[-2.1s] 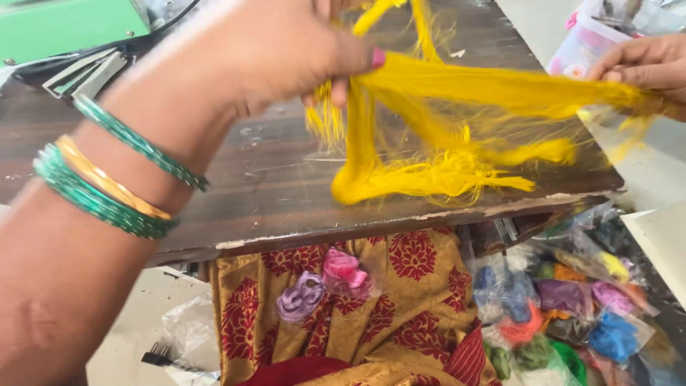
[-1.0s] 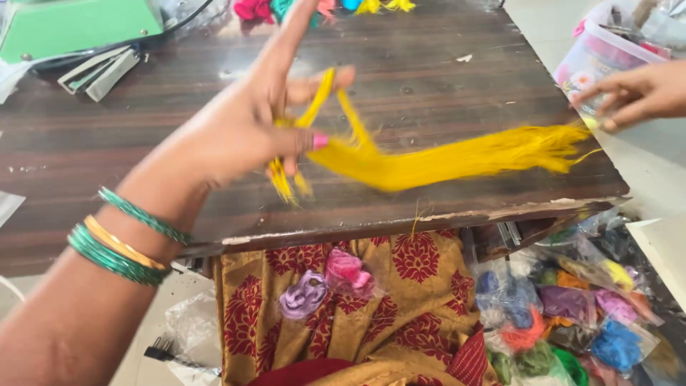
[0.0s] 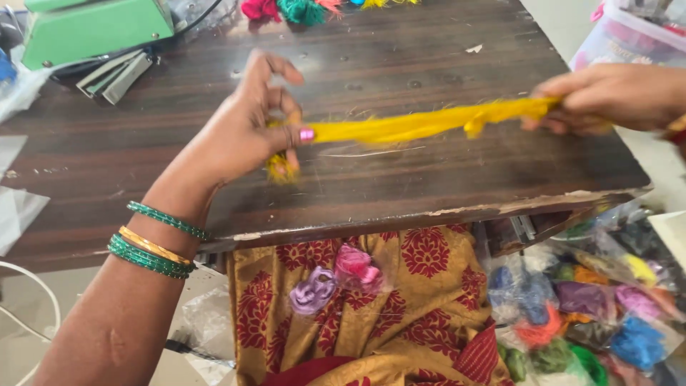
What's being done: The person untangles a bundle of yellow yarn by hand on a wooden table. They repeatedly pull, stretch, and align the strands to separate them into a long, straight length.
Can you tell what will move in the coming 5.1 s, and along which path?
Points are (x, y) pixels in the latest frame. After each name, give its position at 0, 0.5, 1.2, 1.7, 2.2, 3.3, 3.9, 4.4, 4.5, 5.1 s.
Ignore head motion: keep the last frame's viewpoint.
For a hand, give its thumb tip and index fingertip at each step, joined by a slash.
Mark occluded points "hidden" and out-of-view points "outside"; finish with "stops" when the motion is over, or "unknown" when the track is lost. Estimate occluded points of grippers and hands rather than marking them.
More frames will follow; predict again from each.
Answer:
bundle of yellow yarn: (418, 127) (361, 162) (434, 143) (409, 162) (410, 144) (397, 116) (407, 152) (399, 135) (408, 146) (468, 147)
left hand: (307, 137)/(294, 81) (304, 151)/(309, 111) (291, 158)/(298, 118) (293, 155)/(303, 110) (284, 159)/(292, 92) (275, 145)/(273, 107) (280, 162)/(295, 119) (279, 163)/(287, 125) (282, 170)/(292, 141) (272, 161)/(290, 131)
right hand: (567, 120)/(539, 123) (385, 144)/(379, 88) (605, 112)/(584, 84) (400, 135)/(368, 85) (512, 118)/(479, 95) (516, 103)/(479, 102) (345, 126)/(318, 78) (512, 116)/(481, 115) (578, 121)/(545, 114) (308, 159)/(281, 105)

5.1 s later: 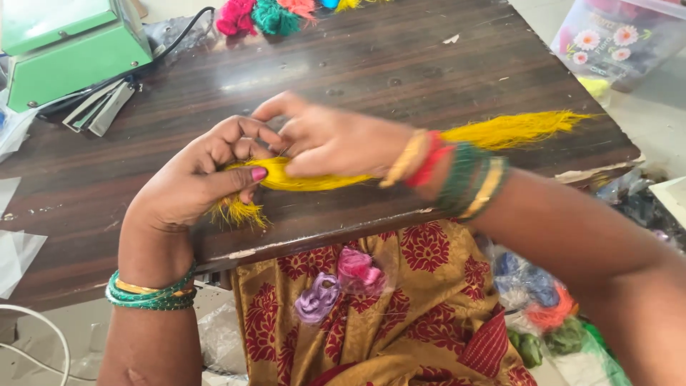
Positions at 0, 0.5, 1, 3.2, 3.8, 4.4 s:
bundle of yellow yarn: (456, 137) (390, 136) (384, 165) (391, 181) (357, 152) (395, 165)
left hand: (261, 173)/(277, 141) (249, 180)/(266, 130) (258, 193)/(279, 140) (252, 188)/(269, 137) (245, 183)/(254, 123) (256, 192)/(279, 144)
right hand: (296, 167)/(263, 116) (537, 97)/(507, 91) (418, 117)/(393, 73) unknown

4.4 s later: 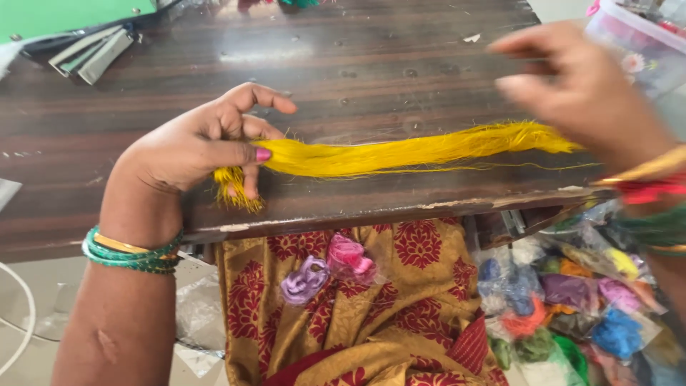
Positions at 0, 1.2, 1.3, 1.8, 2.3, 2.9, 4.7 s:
bundle of yellow yarn: (407, 152) (411, 152) (406, 153) (384, 128) (411, 148) (329, 142) (411, 160)
left hand: (259, 161)/(290, 113) (261, 157)/(288, 121) (260, 156)/(288, 116) (250, 147)/(274, 112) (261, 159)/(290, 129) (268, 138)/(278, 121) (265, 147)/(272, 141)
right hand: (507, 90)/(502, 52) (501, 83)/(492, 53) (422, 103)/(406, 67) (437, 127)/(413, 129) (628, 98)/(611, 71) (349, 147)/(321, 142) (500, 83)/(486, 31)

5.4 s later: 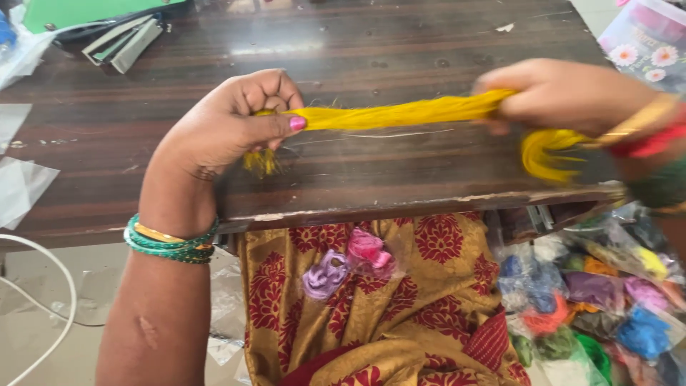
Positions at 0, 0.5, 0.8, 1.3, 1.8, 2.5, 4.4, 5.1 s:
bundle of yellow yarn: (423, 112) (451, 150) (419, 162) (439, 120) (444, 142) (422, 125) (451, 150) (437, 143)
left hand: (303, 126)/(301, 121) (302, 139)/(315, 114) (304, 128)/(318, 97) (300, 132)/(309, 109) (302, 141)/(319, 114) (305, 138)/(308, 115) (302, 144)/(312, 120) (303, 141)/(307, 114)

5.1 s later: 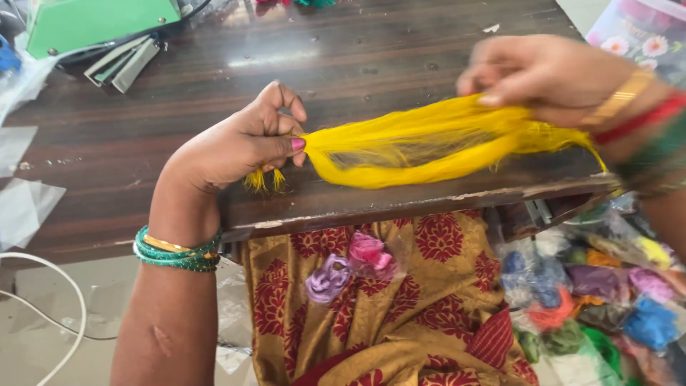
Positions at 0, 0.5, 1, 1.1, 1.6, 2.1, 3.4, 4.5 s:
bundle of yellow yarn: (429, 139) (444, 162) (415, 154) (379, 124) (437, 147) (476, 134) (436, 118) (398, 137)
left hand: (298, 145)/(301, 118) (289, 144)/(296, 119) (290, 141)/(294, 116) (289, 143)/(294, 116) (292, 156)/(300, 130) (288, 131)/(289, 103) (287, 127)/(290, 124) (354, 97)/(359, 91)

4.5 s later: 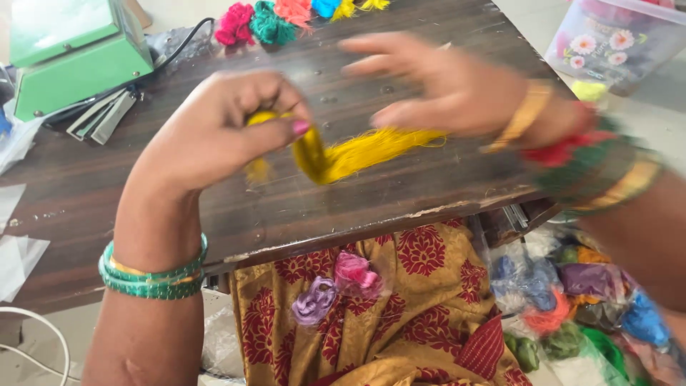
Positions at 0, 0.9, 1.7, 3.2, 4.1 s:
bundle of yellow yarn: (343, 159) (337, 154) (349, 172) (312, 171) (309, 162)
left hand: (294, 126)/(300, 120) (228, 173)/(227, 159) (354, 99)/(366, 114) (350, 119)/(353, 133) (332, 105)/(336, 113)
right hand: (391, 116)/(365, 45) (448, 135)/(443, 130) (423, 152)/(420, 146) (353, 145)/(320, 116) (353, 124)/(350, 112)

